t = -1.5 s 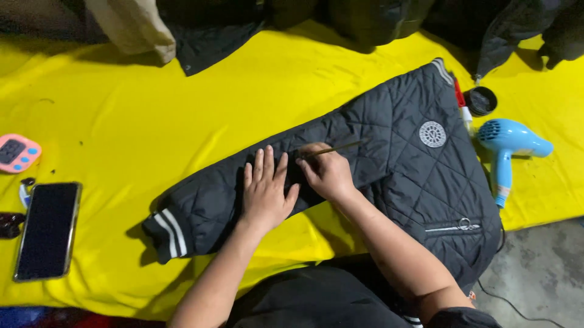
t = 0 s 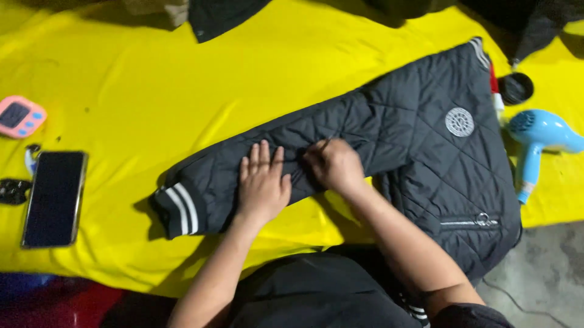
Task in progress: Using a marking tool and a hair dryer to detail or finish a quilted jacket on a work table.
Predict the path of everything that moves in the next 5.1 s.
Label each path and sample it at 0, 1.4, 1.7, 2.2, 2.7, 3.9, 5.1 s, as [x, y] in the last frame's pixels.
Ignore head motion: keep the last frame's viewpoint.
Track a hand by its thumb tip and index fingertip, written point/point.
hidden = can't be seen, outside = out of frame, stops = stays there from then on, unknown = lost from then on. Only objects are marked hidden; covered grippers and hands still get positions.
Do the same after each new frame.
thin stick with cloth-wrapped tip: [336, 149] [347, 122] [357, 112] [360, 112] [327, 116] [395, 88] [380, 99]
small clear spray bottle: [499, 107] [499, 107] [499, 107] [499, 107] [499, 107] [499, 107] [515, 107]
left hand: [286, 178]/[279, 148] [272, 181]/[259, 152] [306, 166]/[288, 135] [255, 187]/[235, 158] [269, 177]/[254, 148] [270, 176]/[254, 147] [280, 181]/[263, 151]
right hand: [310, 160]/[312, 154] [308, 147]/[318, 139] [308, 150]/[319, 140] [309, 149]/[319, 141] [283, 153]/[293, 143] [379, 112]/[388, 124] [505, 105]/[514, 109]

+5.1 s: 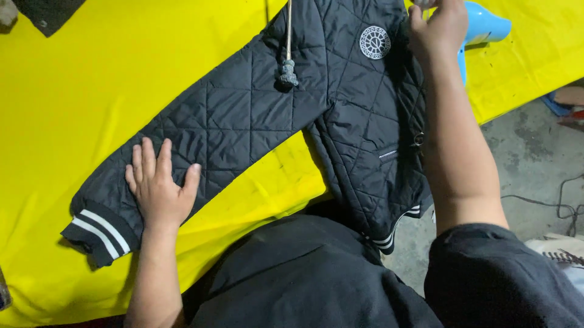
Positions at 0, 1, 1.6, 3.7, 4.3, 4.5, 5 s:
thin stick with cloth-wrapped tip: [289, 38] [333, 29] [343, 42] hidden [363, 53] [337, 31] [351, 40]
small clear spray bottle: [424, 4] [346, 63] stops
left hand: [196, 167]/[167, 141] [211, 186]/[192, 154] [292, 115]/[280, 81] stops
right hand: [416, 5]/[425, 6] [286, 65]/[290, 60] [293, 75]/[297, 70] unknown

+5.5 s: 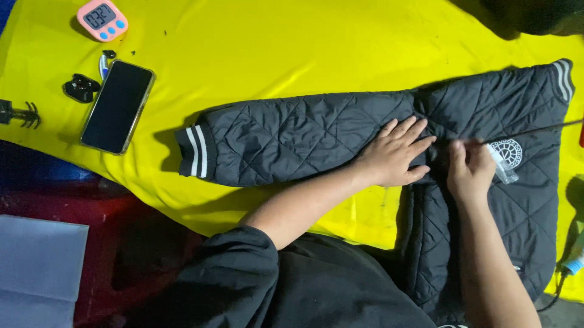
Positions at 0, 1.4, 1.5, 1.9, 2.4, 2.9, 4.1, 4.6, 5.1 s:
thin stick with cloth-wrapped tip: [516, 135] [502, 134] [503, 153] [516, 114] [512, 129] [499, 138] [517, 144] [527, 135] [525, 138]
left hand: [427, 170]/[433, 139] [432, 154]/[445, 126] [431, 155]/[447, 126] [426, 152]/[443, 124] [435, 135]/[451, 105] [433, 135]/[451, 107] [434, 132]/[447, 104] [424, 149]/[437, 124] [423, 150]/[435, 126]
right hand: [457, 142]/[458, 146] [462, 124]/[473, 120] [457, 138]/[466, 137] [478, 110]/[482, 108] [476, 118]/[480, 114] [465, 122]/[468, 122] [454, 135]/[456, 138] [463, 119]/[466, 121] [462, 120]/[467, 122]

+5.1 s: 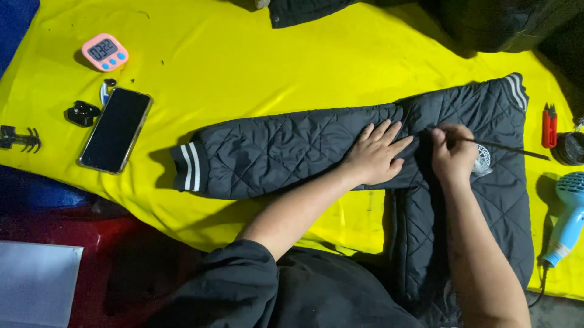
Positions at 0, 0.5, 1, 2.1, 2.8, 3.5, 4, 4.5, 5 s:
thin stick with cloth-wrapped tip: [490, 145] [476, 151] [476, 182] [485, 132] [485, 145] [492, 137] [473, 141] [477, 150] [489, 151]
right hand: [434, 132]/[438, 133] [415, 154]/[423, 153] [422, 161]/[428, 158] [431, 133]/[436, 129] [437, 146]/[434, 143] [427, 133]/[434, 131] [417, 155]/[419, 157] [413, 162]/[416, 164] [426, 142]/[430, 140]

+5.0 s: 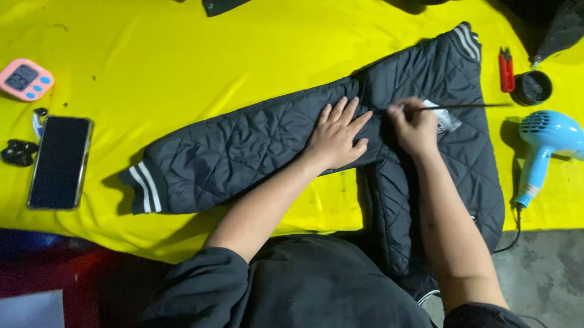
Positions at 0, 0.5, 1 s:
thin stick with cloth-wrapped tip: [450, 108] [446, 68] [558, 85]
right hand: [388, 110]/[392, 107] [397, 72]/[398, 71] [491, 83]/[491, 95]

